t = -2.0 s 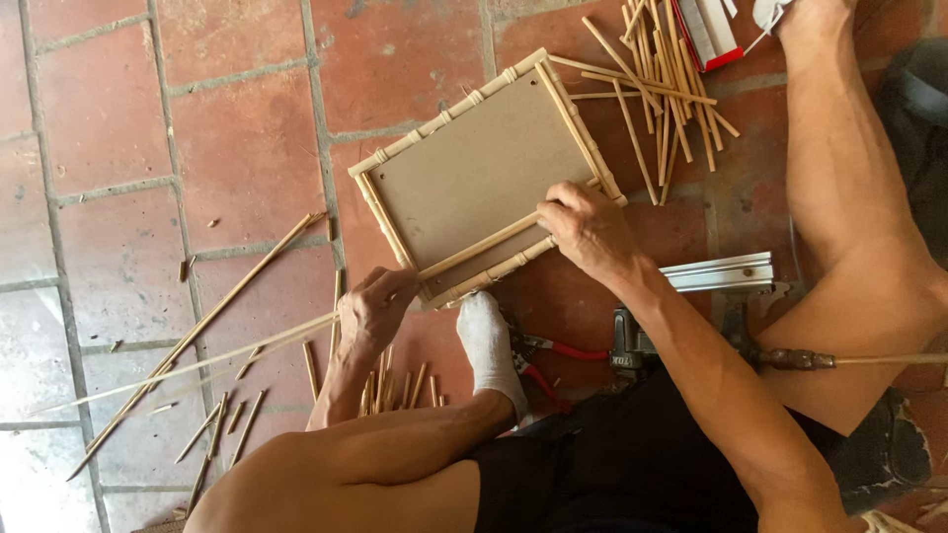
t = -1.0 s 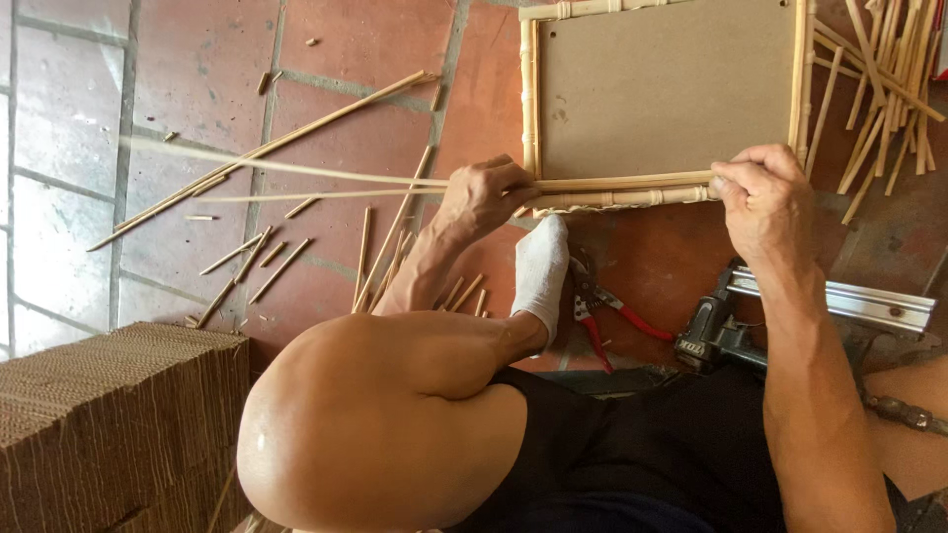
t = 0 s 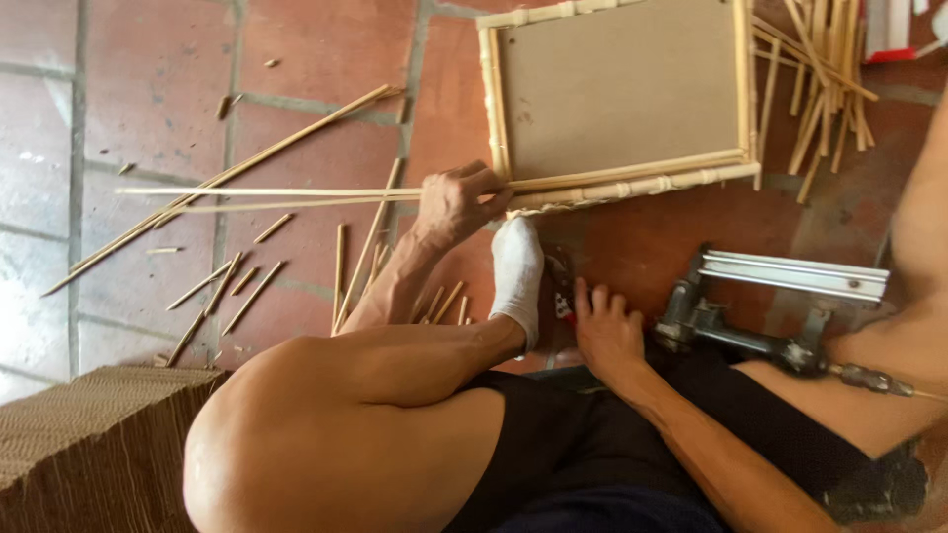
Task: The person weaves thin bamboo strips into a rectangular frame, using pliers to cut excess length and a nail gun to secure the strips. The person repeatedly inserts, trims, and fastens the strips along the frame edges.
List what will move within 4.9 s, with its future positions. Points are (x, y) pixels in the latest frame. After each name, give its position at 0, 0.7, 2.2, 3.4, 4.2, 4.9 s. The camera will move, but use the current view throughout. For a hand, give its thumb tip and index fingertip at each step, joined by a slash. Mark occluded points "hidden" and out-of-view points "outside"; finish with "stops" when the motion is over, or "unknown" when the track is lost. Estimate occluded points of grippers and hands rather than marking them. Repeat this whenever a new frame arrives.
rectangular bamboo frame with board base: (619, 96) (619, 96) (591, 121) (575, 132) stops
short thin bamboo strip: hidden hidden (603, 112) (597, 39) (611, 38) (612, 27)
red-handled pliers: (564, 293) (545, 238) (580, 299) stops
left hand: (508, 190)/(496, 191) (530, 188)/(522, 190) (489, 150)/(449, 97) (575, 35)/(575, 29) (588, 42)/(618, 25) (586, 38)/(613, 25)
right hand: (577, 329)/(585, 273) (534, 272)/(539, 230) (646, 112)/(645, 109) (697, 23)/(702, 8) (666, 21)/(668, 22) (715, 358)/(716, 300)

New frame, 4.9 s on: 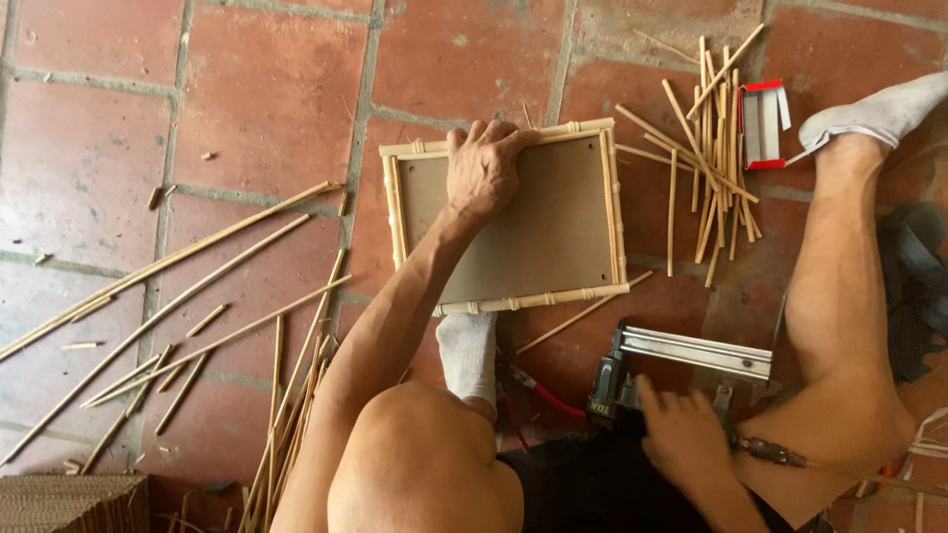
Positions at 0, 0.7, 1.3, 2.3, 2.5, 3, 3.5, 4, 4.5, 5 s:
rectangular bamboo frame with board base: (511, 222) (512, 226) (510, 226) (487, 245) (479, 202) (454, 149) (457, 144) (452, 149) (453, 145) (472, 216)
short thin bamboo strip: (533, 139) (531, 142) (525, 143) (518, 165) (523, 166) hidden hidden hidden hidden (478, 142)
black pneumatic nail gun: (667, 385) (650, 213) (631, 215) (793, 256) (813, 213) (745, 132) (720, 121) (713, 137) (705, 147) (736, 248)
left hand: (512, 148)/(534, 137) (511, 153)/(539, 141) (513, 148)/(539, 136) (517, 163)/(529, 146) (497, 165)/(529, 155) (480, 190)/(537, 170) (483, 189)/(538, 169) (490, 188)/(540, 169) (487, 181)/(541, 165) (475, 141)/(496, 108)
right hand: (650, 428)/(646, 371) (643, 233)/(650, 213) (628, 231)/(630, 207) (773, 296)/(797, 260) (797, 258)/(822, 200) (738, 198)/(782, 171) (716, 178)/(749, 147) (713, 191)/(733, 160) (711, 191)/(741, 158) (738, 277)/(761, 266)

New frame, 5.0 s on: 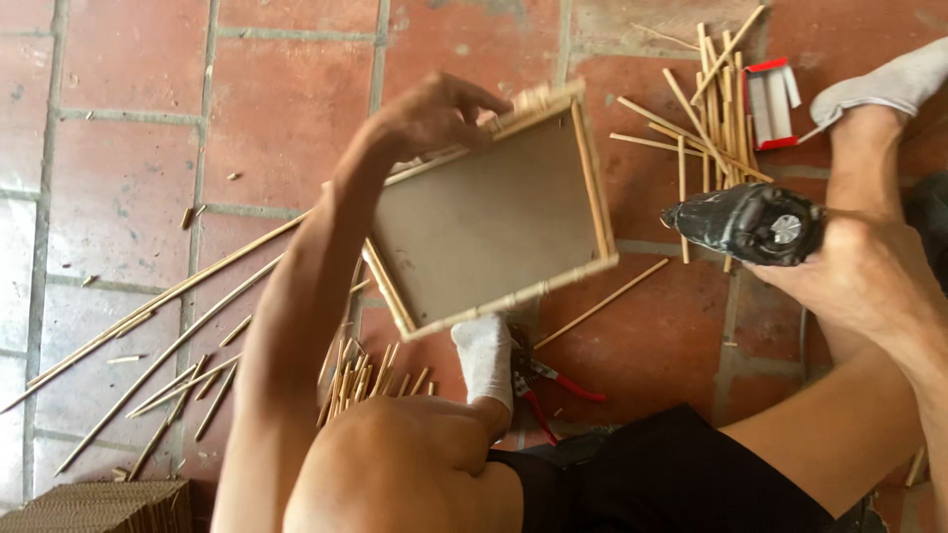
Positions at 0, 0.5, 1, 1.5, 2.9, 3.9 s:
rectangular bamboo frame with board base: (481, 215) (483, 227) (489, 228) (487, 224) (503, 217) (490, 220)
short thin bamboo strip: (481, 141) (489, 147) (488, 151) (456, 158) (453, 159) (462, 154)
black pneumatic nail gun: (748, 227) (608, 197) (586, 193) (544, 209) (461, 227) (695, 384)
left hand: (480, 142)/(498, 108) (490, 148)/(488, 140) (499, 152)/(486, 154) (421, 174)/(429, 168) (384, 175)/(388, 170) (420, 165)/(411, 168)
right hand: (753, 256)/(776, 244) (604, 199)/(597, 180) (582, 197)/(575, 182) (547, 217)/(531, 199) (464, 240)/(445, 220) (688, 388)/(667, 345)

